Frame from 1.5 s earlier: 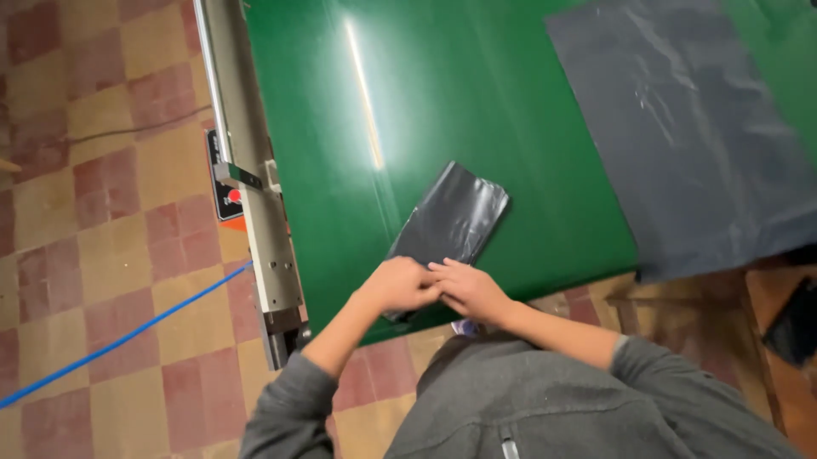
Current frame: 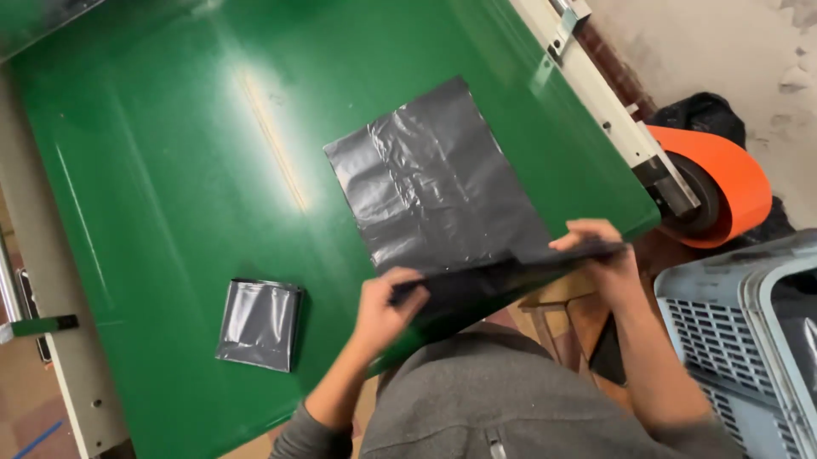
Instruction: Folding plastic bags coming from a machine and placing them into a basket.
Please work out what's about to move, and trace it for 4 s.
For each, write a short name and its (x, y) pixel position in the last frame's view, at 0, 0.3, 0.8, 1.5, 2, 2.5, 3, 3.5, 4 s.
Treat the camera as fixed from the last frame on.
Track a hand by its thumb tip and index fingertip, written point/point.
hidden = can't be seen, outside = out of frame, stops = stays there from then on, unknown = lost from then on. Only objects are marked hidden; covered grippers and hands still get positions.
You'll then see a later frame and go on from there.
black plastic bag: (447, 217) (430, 182) (437, 190) (437, 220) (459, 243) (469, 226) (383, 286) (306, 312) (335, 331)
left hand: (423, 290)/(418, 283) (353, 164)/(347, 167) (392, 182)/(370, 168) (375, 239)/(351, 228) (461, 282)/(451, 281) (448, 208)/(426, 207) (355, 301)/(335, 299) (289, 298)/(266, 298) (322, 324)/(320, 309)
right hand: (573, 256)/(572, 227) (470, 126)/(473, 102) (445, 124)/(441, 111) (507, 230)/(497, 223) (456, 302)/(447, 289) (494, 242)/(489, 241) (414, 283)/(415, 261) (325, 314)/(326, 295) (331, 337)/(340, 281)

